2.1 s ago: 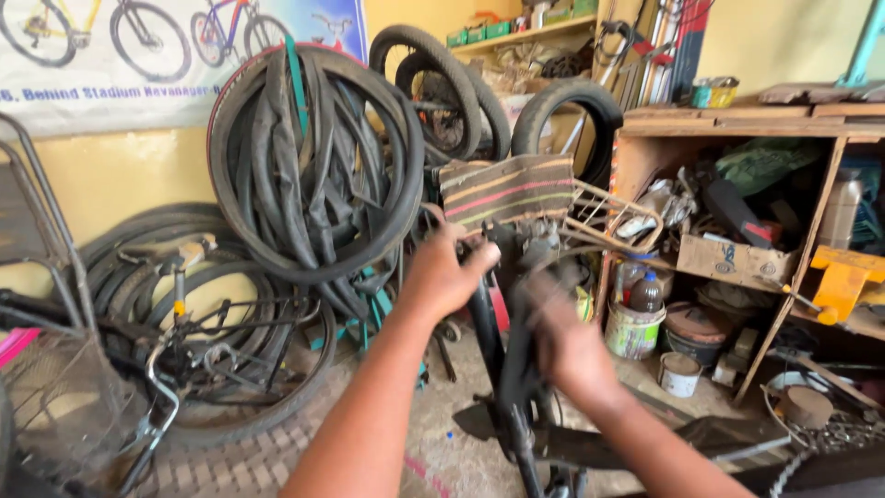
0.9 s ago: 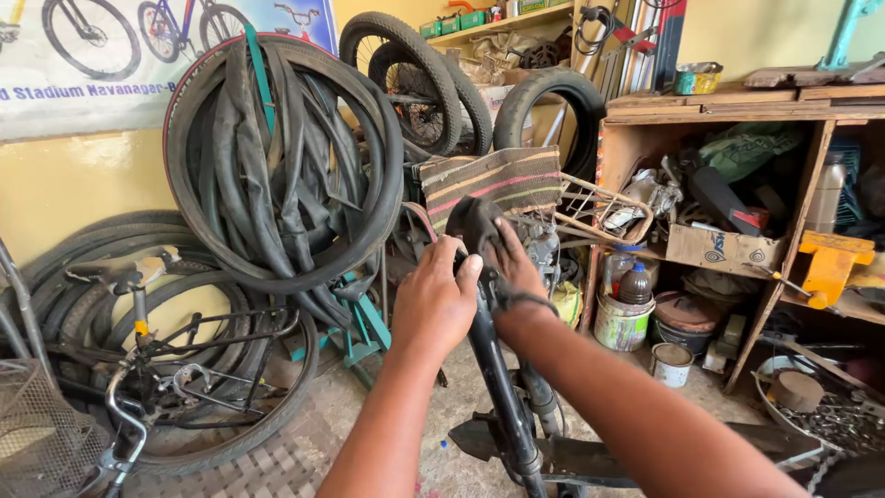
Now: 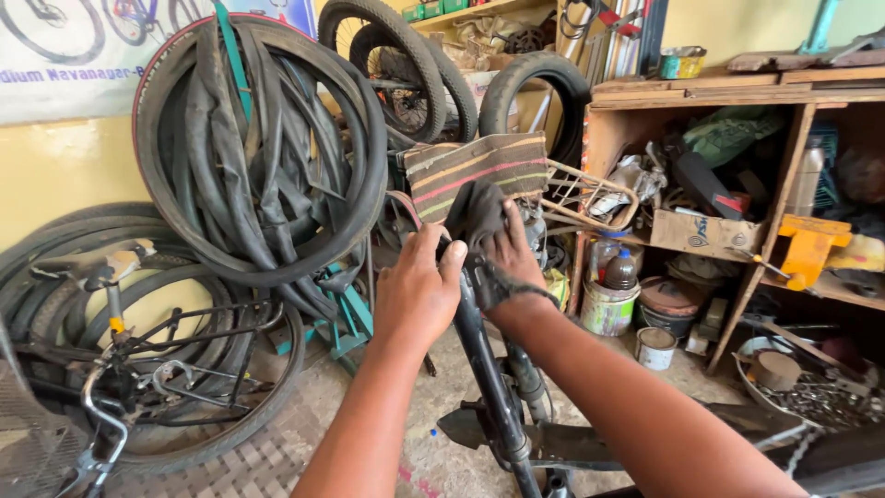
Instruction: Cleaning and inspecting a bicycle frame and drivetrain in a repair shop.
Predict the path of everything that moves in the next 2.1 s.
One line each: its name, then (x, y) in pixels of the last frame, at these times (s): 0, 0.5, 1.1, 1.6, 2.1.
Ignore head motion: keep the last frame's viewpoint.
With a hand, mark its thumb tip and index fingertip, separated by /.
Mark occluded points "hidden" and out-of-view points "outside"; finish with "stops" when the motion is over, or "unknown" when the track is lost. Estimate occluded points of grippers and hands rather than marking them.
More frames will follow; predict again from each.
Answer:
black cleaning rag: (480, 228) (513, 298) (502, 327) (579, 321) (551, 374)
black bicycle frame: (608, 450) (654, 483) (692, 467) (690, 466) (704, 468)
left hand: (457, 244)/(439, 227) (465, 233)/(450, 227) (456, 230)/(439, 226) stops
right hand: (482, 285)/(481, 253) (520, 341)/(501, 312) (515, 374)/(495, 336) (582, 326)/(583, 317) (531, 397)/(531, 394)

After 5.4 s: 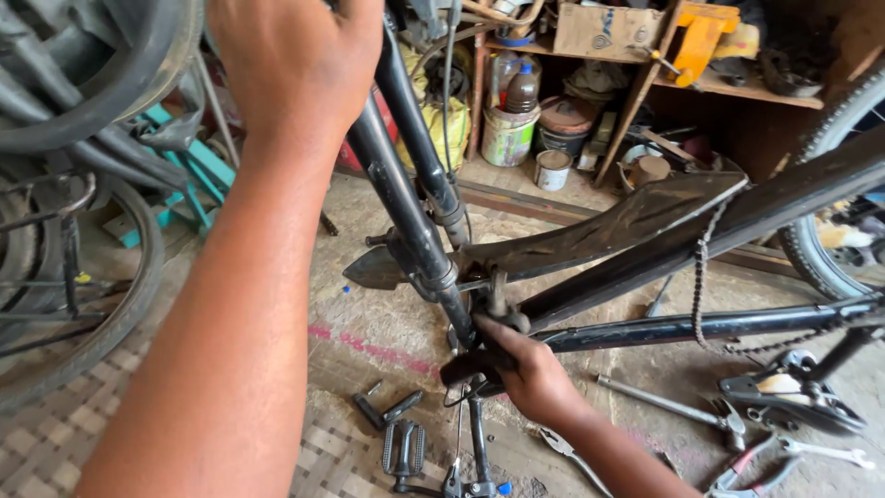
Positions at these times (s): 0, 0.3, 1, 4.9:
black cleaning rag: (484, 353) (650, 285) outside hidden
black bicycle frame: (678, 256) (738, 246) (766, 237) hidden
left hand: outside/(338, 4) (367, 3)/outside outside unknown
right hand: (501, 362)/(482, 315) (652, 300)/(627, 255) outside unknown

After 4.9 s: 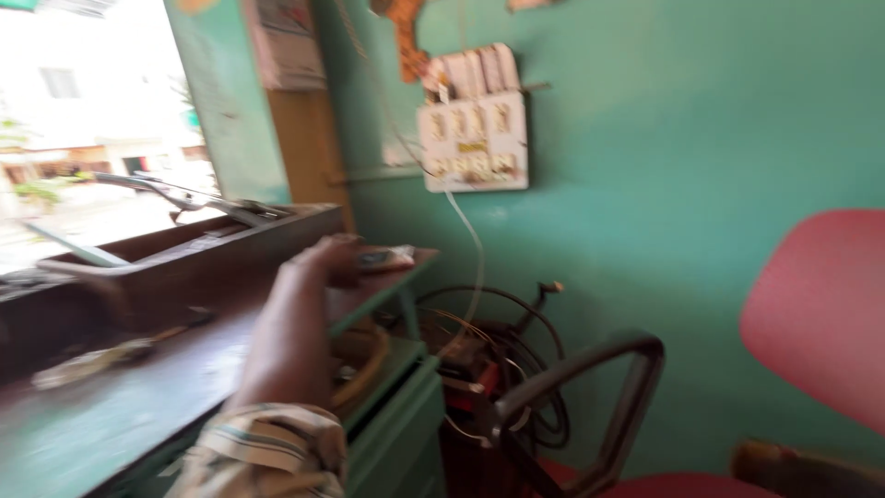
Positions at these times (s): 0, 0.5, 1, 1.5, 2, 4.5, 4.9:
smartphone in patterned case: (376, 257) (396, 237) (467, 176) hidden hidden hidden hidden
left hand: (361, 292)/(365, 241) (385, 266)/(395, 226) (488, 208)/(473, 110) unknown

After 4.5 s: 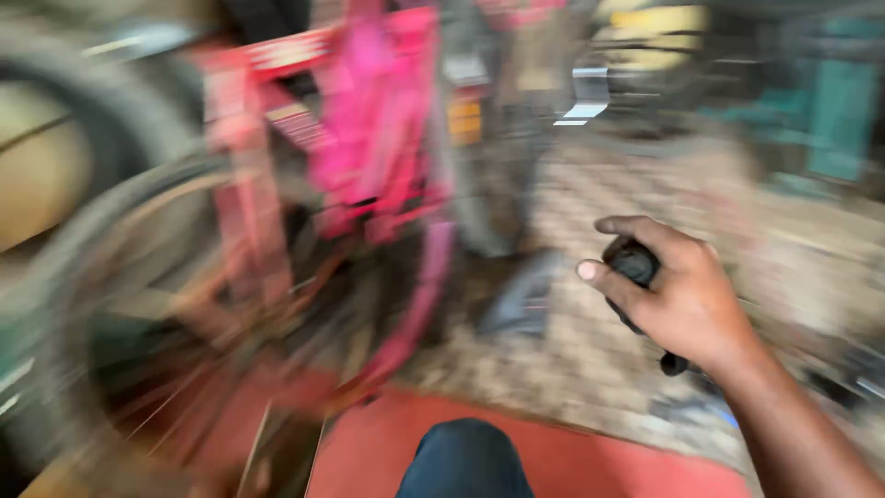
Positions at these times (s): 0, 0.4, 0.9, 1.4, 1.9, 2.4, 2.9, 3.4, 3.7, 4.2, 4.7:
black cleaning rag: (633, 279) (341, 261) (338, 285) (597, 292) outside hidden hidden hidden hidden hidden hidden
right hand: (599, 272)/(615, 230) (288, 267)/(283, 226) (297, 294)/(288, 259) (567, 238)/(553, 228) outside unknown

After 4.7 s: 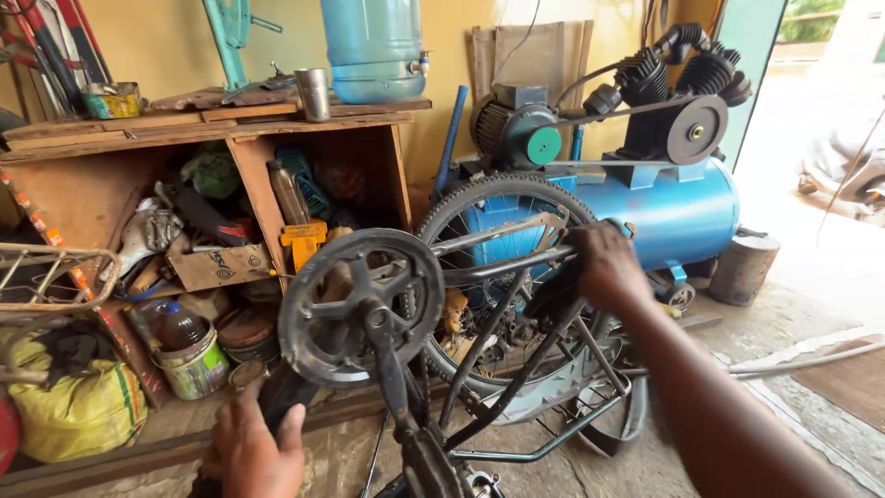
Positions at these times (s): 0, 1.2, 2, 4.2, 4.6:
black cleaning rag: (570, 274) (528, 228) (568, 273) (492, 296) (539, 326)
black bicycle frame: (394, 387) (390, 397) (406, 393) (407, 358) (414, 371)
left hand: (302, 413)/(262, 382) (312, 370)/(293, 351) (314, 374)/(288, 355) (331, 344)/(289, 316) (321, 327)/(279, 324)
right hand: (587, 267)/(572, 235) (499, 264)/(501, 224) (577, 251)/(583, 251) (498, 276)/(527, 232) (543, 299)/(544, 262)

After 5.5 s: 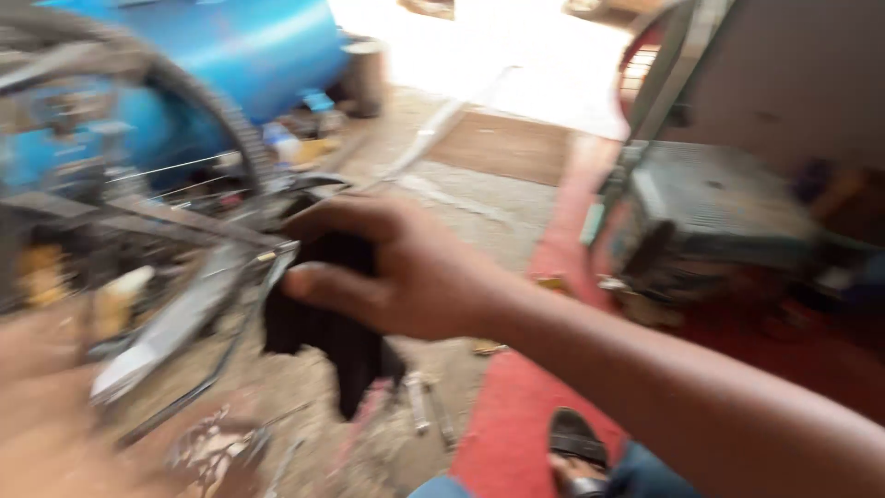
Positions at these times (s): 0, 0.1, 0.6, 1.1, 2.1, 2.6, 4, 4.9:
black cleaning rag: (332, 311) (411, 286) (835, 269) outside outside outside (437, 337) (409, 171)
black bicycle frame: (97, 242) (97, 242) hidden hidden hidden hidden outside outside
left hand: (321, 462)/(228, 408) (441, 308)/(379, 258) (850, 254)/(843, 232) outside outside outside (27, 171)/outside (249, 321)/(194, 304)
right hand: (297, 285)/(287, 233) (388, 280)/(371, 234) outside outside unknown

